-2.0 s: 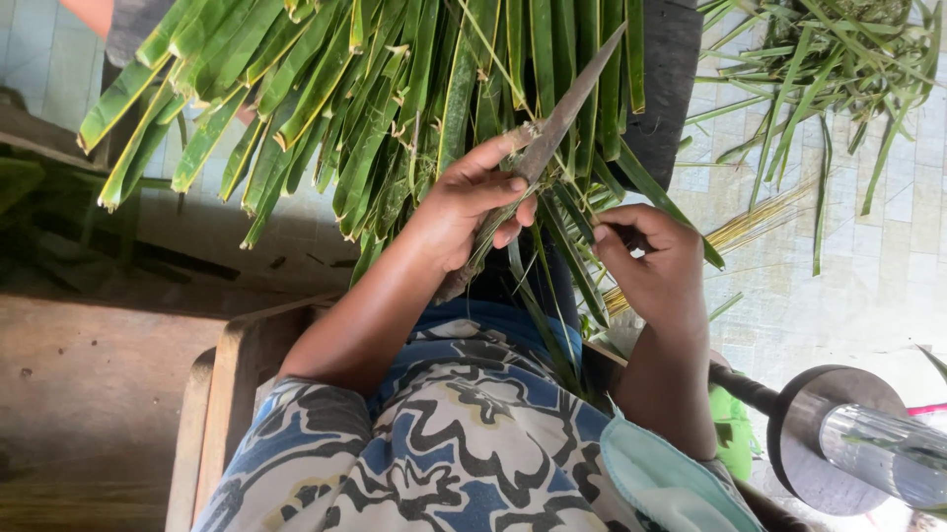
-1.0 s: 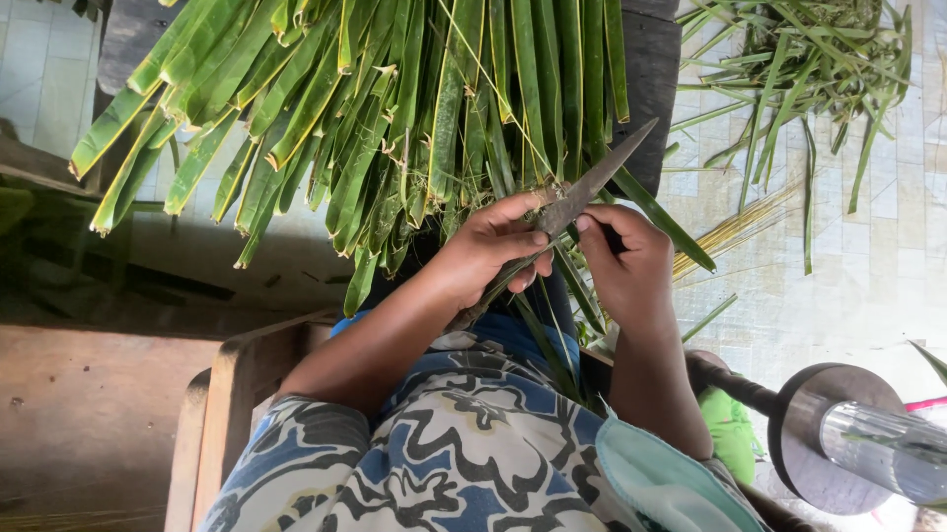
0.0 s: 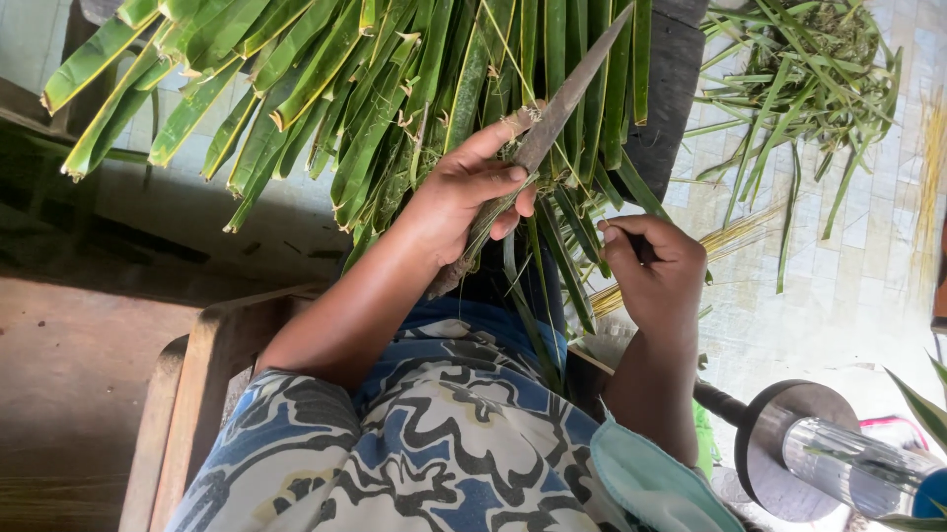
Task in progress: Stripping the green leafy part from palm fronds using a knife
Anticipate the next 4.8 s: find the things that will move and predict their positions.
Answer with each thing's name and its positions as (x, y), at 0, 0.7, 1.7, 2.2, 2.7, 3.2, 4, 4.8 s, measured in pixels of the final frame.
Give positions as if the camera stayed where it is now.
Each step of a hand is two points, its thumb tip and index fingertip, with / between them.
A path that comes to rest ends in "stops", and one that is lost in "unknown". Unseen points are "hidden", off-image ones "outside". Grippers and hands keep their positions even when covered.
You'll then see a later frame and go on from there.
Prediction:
long knife: (533, 151) (533, 146) (478, 118) (462, 109) (447, 110) (479, 121) (510, 147) (547, 164)
thin palm leaflet midrib: (536, 106) (537, 100) (560, 135) (569, 142) (574, 136) (625, 110) (626, 111) (549, 107)
left hand: (519, 174)/(532, 111) (519, 168)/(528, 104) (480, 119)/(485, 61) (464, 111)/(458, 44) (450, 103)/(443, 43) (485, 136)/(479, 55) (511, 160)/(513, 95) (539, 186)/(555, 112)
right hand: (611, 230)/(605, 226) (613, 230)/(608, 233) (649, 239)/(651, 231) (664, 238)/(664, 225) (677, 234)/(674, 220) (670, 212)/(677, 205) (658, 208)/(667, 199) (631, 218)/(637, 211)

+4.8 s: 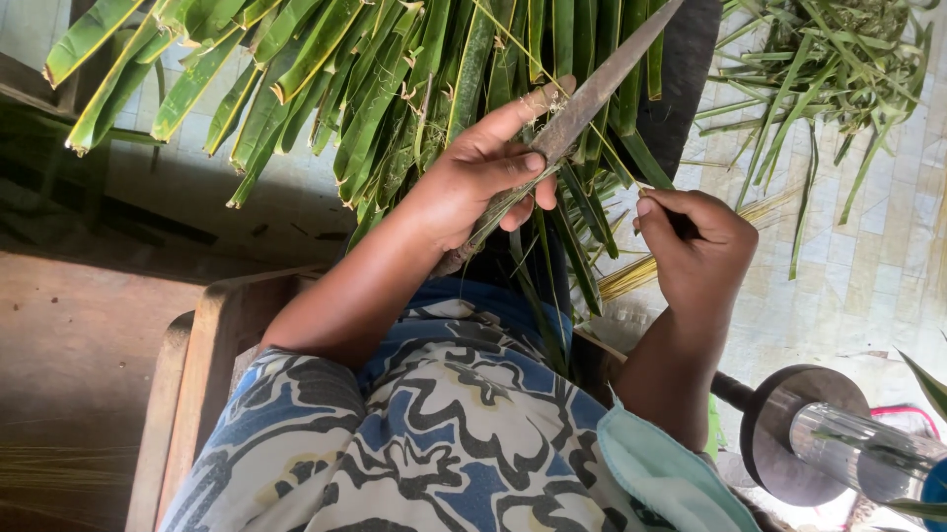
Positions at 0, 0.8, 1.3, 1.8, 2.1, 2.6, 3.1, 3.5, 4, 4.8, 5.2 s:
long knife: (553, 142) (554, 140) (540, 132) (517, 122) (483, 99) (447, 85) (585, 184) (568, 165) (530, 135) (469, 91) (460, 86)
thin palm leaflet midrib: (556, 83) (557, 86) (570, 116) (558, 121) (567, 128) (610, 105) (583, 92) (558, 90) (552, 101) (562, 127) (563, 131)
left hand: (544, 165)/(562, 88) (544, 165)/(564, 92) (531, 153)/(544, 78) (513, 131)/(525, 76) (481, 102)/(488, 49) (447, 85)/(443, 36) (567, 202)/(602, 141) (551, 188)/(585, 123) (517, 158)/(540, 83) (467, 99)/(473, 39) (459, 93)/(460, 32)
right hand: (640, 199)/(646, 192) (639, 201)/(646, 193) (634, 209)/(639, 202) (632, 216)/(634, 208) (653, 221)/(657, 210) (679, 205)/(677, 197) (625, 188)/(620, 182) (625, 195)/(620, 189) (625, 207)/(618, 198) (646, 208)/(638, 199) (653, 213)/(649, 204)

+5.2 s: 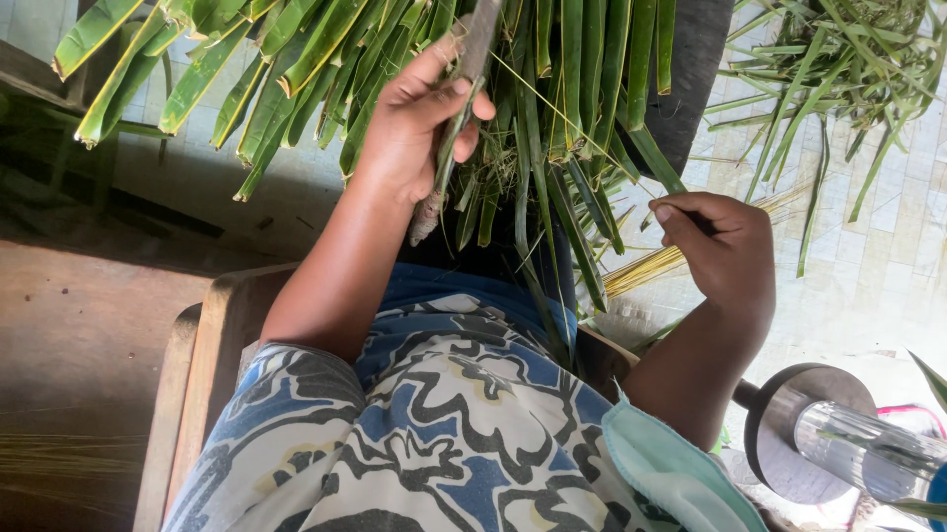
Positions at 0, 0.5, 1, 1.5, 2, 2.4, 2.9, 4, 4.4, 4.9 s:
long knife: (468, 80) (465, 76) (444, 73) (591, 188) (571, 166) (538, 135) (511, 111) (519, 123) (446, 79) (576, 180)
thin palm leaflet midrib: (571, 126) (571, 128) (615, 94) (583, 95) (568, 96) (563, 109) (582, 114) (563, 108) (616, 81) (583, 98)
left hand: (466, 87)/(468, 25) (464, 79)/(468, 30) (447, 75)/(445, 11) (578, 205)/(606, 153) (559, 182)/(583, 125) (531, 154)/(545, 87) (512, 127)/(516, 58) (511, 141)/(526, 68) (450, 82)/(435, 14) (561, 196)/(589, 145)
right hand: (661, 209)/(657, 201) (659, 216)/(654, 208) (700, 202)/(697, 190) (626, 180)/(619, 175) (622, 178)/(616, 172) (621, 189)/(616, 177) (629, 186)/(630, 173) (615, 183)/(622, 172) (646, 171)/(652, 162) (615, 174)/(610, 169)

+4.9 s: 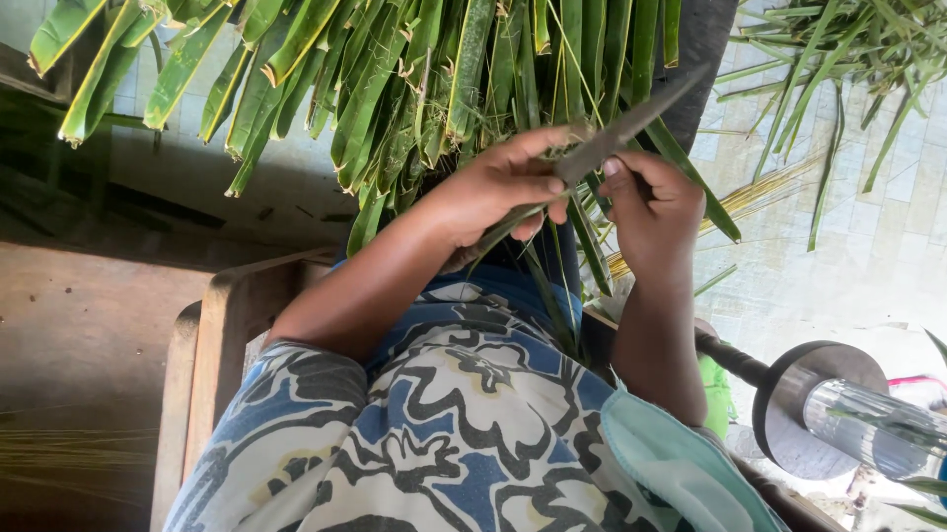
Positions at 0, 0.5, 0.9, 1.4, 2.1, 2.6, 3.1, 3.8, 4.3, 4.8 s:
long knife: (574, 167) (555, 146) (497, 100) (529, 122) (525, 112) (581, 179) (548, 145) (577, 182) (547, 144) (540, 146)
thin palm leaflet midrib: (580, 80) (552, 71) (544, 83) (589, 84) (565, 112) (557, 98) (558, 90) (564, 94) (570, 89) (549, 87)
left hand: (558, 185)/(587, 130) (543, 167)/(565, 104) (495, 120)/(505, 40) (528, 145)/(546, 92) (519, 130)/(540, 66) (567, 198)/(592, 146) (539, 166)/(558, 102) (564, 200)/(590, 145) (541, 172)/(566, 99) (534, 172)/(558, 94)
right hand: (615, 160)/(610, 155) (614, 169)/(602, 160) (608, 174)/(592, 170) (617, 162)/(595, 163) (622, 176)/(614, 171) (616, 163)/(620, 160) (610, 166)/(609, 166) stops

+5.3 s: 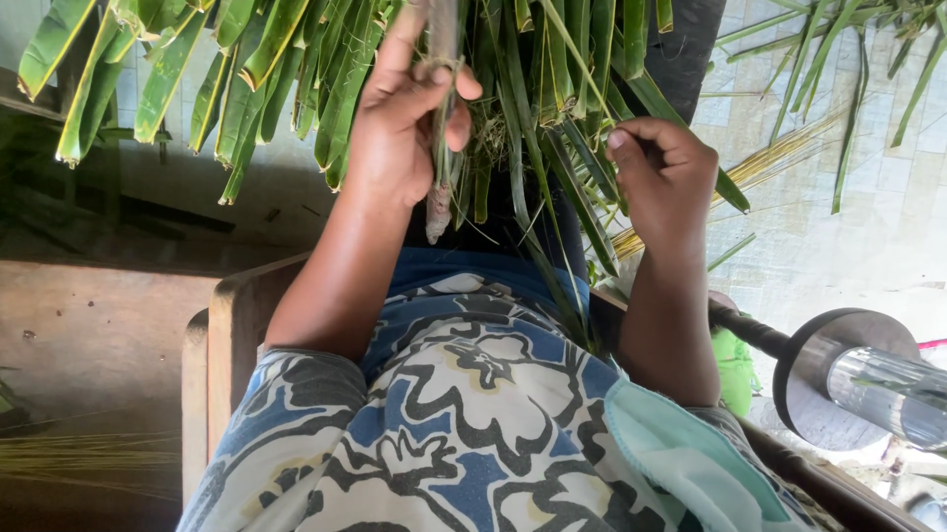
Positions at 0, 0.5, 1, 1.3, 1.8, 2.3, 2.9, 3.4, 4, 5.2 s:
long knife: (442, 71) (521, 116) (440, 69) (526, 123) (502, 93) (563, 151) (495, 88) (559, 135) (574, 161) (511, 102)
thin palm leaflet midrib: (580, 62) (557, 76) (558, 53) (581, 69) (541, 82) (539, 65) (536, 77) (564, 74) (558, 68) (556, 93)
left hand: (447, 76)/outside (522, 134)/(529, 56) (443, 78)/(427, 4) (522, 147)/(539, 77) (500, 113)/(516, 46) (553, 171)/(579, 115) (495, 105)/(499, 33) (551, 149)/(574, 94) (562, 181)/(586, 128) (515, 108)/(524, 53)
right hand: (614, 137)/(611, 135) (596, 142)/(596, 133) (624, 127)/(621, 120) (604, 136)/(600, 126) (608, 148)/(598, 137) (591, 145)/(592, 138) (594, 150)/(589, 140) (590, 152)/(589, 132) (599, 148)/(589, 146) (589, 156)/(573, 152)

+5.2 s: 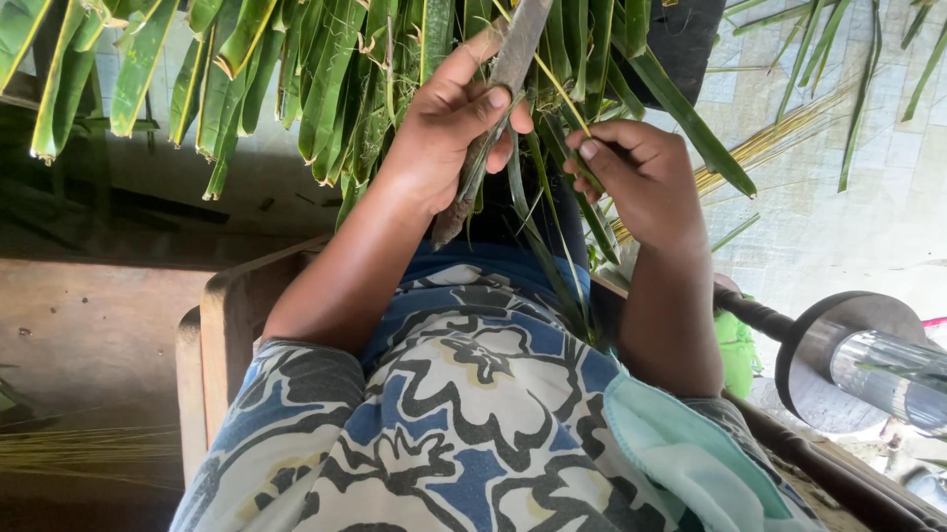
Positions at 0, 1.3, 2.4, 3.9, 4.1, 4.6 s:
long knife: (503, 89) (566, 155) (493, 97) (554, 144) (553, 133) (528, 106)
thin palm leaflet midrib: (550, 77) (547, 63) (665, 81) (709, 265) (688, 285) (686, 287)
left hand: (508, 95)/(516, 35) (552, 174)/(589, 118) (496, 100)/(508, 42) (539, 163)/(564, 113) (541, 152)/(563, 106) (530, 121)/(530, 42)
right hand: (586, 145)/(569, 140) (595, 151)/(577, 171) (615, 123)/(610, 115) (614, 130)/(604, 124) (603, 132)/(595, 130) (609, 144)/(611, 145)

